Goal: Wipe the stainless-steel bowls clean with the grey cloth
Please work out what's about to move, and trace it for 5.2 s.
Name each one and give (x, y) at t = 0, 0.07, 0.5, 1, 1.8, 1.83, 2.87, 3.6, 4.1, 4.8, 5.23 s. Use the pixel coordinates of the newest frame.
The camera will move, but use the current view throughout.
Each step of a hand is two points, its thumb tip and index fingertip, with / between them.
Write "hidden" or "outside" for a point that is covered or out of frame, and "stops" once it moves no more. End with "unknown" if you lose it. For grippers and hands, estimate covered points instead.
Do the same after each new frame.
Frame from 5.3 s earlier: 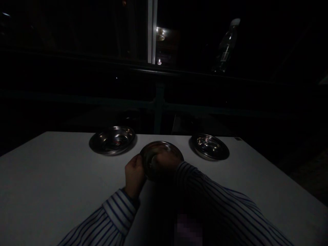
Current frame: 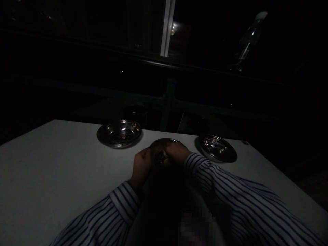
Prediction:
grey cloth: (164, 154) (158, 155) hidden hidden (153, 157) (155, 164) (175, 165) (156, 165) (167, 158) (150, 151) (162, 145)
left hand: (152, 149)/(157, 153) (151, 149)/(156, 153) (152, 150)/(156, 154) (150, 150)/(154, 154) (145, 147)/(150, 153) (145, 148)/(150, 153) (144, 146)/(148, 148) (145, 146)/(149, 149) (146, 148)/(150, 151) (146, 148)/(151, 154) (149, 149)/(155, 156)
right hand: (162, 158)/(161, 153) (158, 157)/(157, 153) (168, 166)/(169, 163) (157, 171)/(157, 170) (148, 161)/(148, 159) (149, 165)/(149, 164) (169, 176)/(168, 173) (158, 174)/(156, 171) (163, 165)/(165, 161) (149, 149)/(151, 146) (159, 141)/(161, 136)

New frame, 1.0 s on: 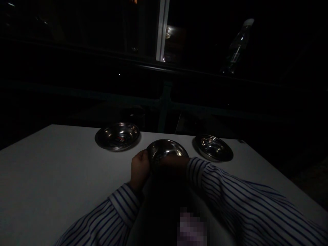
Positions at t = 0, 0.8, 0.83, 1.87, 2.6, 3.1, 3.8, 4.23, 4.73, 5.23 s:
grey cloth: hidden (152, 159) (154, 165) (174, 165) (155, 166) (166, 159) (149, 153) (160, 146) (152, 164) (162, 155)
left hand: (148, 151)/(153, 155) (144, 149)/(149, 155) (144, 149)/(149, 155) (142, 148)/(147, 150) (143, 148)/(148, 151) (145, 150)/(149, 153) (145, 150)/(150, 156) (148, 151)/(154, 157) (144, 151)/(150, 158) (146, 151)/(152, 156)
right hand: (156, 172)/(156, 171) (147, 163)/(147, 161) (148, 167)/(148, 165) (168, 177)/(167, 174) (157, 175)/(155, 172) (162, 166)/(164, 162) (148, 150)/(149, 148) (157, 142)/(159, 137) (150, 164)/(149, 159) (159, 158)/(159, 152)

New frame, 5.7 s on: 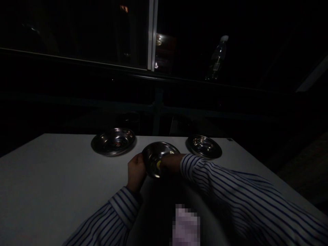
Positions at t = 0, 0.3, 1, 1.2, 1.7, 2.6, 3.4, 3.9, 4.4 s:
grey cloth: (154, 158) (153, 160) (158, 149) (157, 148) (156, 146) (143, 158) (144, 161) (148, 173) (160, 175)
left hand: (143, 154)/(148, 157) (143, 154)/(148, 158) (142, 154)/(148, 157) (143, 153)/(148, 158) (141, 152)/(147, 157) (133, 149)/(144, 157) (139, 156)/(145, 153) (138, 154)/(142, 151) (139, 154)/(143, 151)
right hand: (162, 174)/(163, 171) (152, 161)/(151, 156) (155, 148)/(154, 143) (155, 145)/(155, 141) (151, 145)/(152, 142) (136, 159)/(135, 157) (139, 165)/(137, 162) (147, 177)/(144, 173) (156, 174)/(155, 170)

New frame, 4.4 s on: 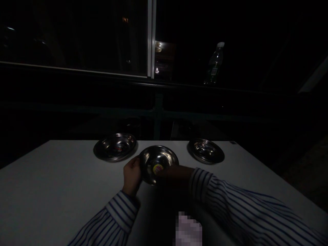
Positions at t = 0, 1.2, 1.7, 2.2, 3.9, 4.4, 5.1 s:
grey cloth: (160, 181) (152, 178) (139, 167) (141, 160) (162, 178) (143, 161) (189, 160)
left hand: (140, 159)/(143, 157) (140, 159)/(145, 157) (134, 157)/(140, 161) unknown
right hand: (156, 180)/(155, 176) (155, 184)/(151, 185) (138, 171)/(134, 171) (136, 161)/(137, 160) (158, 189)/(152, 187) (141, 164)/(139, 162) (190, 153)/(186, 150)

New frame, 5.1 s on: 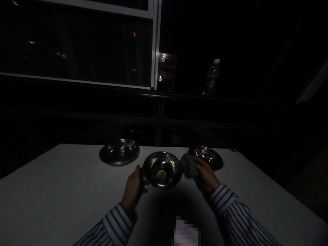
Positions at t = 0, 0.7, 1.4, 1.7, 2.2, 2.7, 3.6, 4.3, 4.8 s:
stainless-steel bowl with a yellow sticker: (162, 170) (189, 163) stops
grey cloth: (189, 166) (197, 168) (202, 158) (194, 157) (195, 162) (197, 161) (197, 161) (196, 153) (224, 162)
left hand: (142, 165)/(148, 170) (163, 169)/(161, 167) (202, 154)/(195, 147) (190, 147)/(192, 151) (192, 149)/(188, 148) (192, 151)/(189, 148) (193, 148)/(193, 151) (165, 142)/(165, 144) (219, 181)/(209, 156)
right hand: (190, 159)/(186, 156) (202, 163)/(196, 159) (207, 154)/(200, 147) (201, 167)/(195, 153) (203, 161)/(196, 152) (207, 151)/(202, 150) (203, 151)/(198, 148) (231, 139)/(226, 140) (236, 141)/(227, 139)

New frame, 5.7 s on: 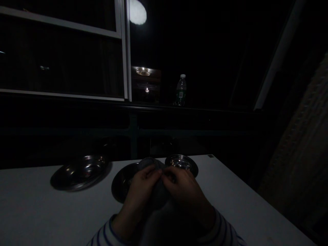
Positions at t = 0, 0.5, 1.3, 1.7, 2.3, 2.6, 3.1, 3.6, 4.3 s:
grey cloth: (155, 179) (165, 183) (163, 169) (164, 175) (180, 189) (183, 189) (159, 186) (162, 178) (162, 173)
left hand: (163, 170)/(163, 167) (139, 155)/(140, 154) (134, 159)/(133, 160) (140, 158)/(140, 165) (164, 191)/(167, 183) (167, 189)/(169, 192) (152, 164)/(153, 158) (153, 170)/(151, 159) (153, 171)/(154, 167)
right hand: (162, 175)/(159, 176) (188, 157)/(186, 161) (192, 158)/(190, 157) (187, 155)/(187, 156) (184, 160)/(179, 157) (187, 156)/(181, 152) (183, 159)/(179, 155) (174, 169)/(170, 157) (178, 167)/(174, 163)

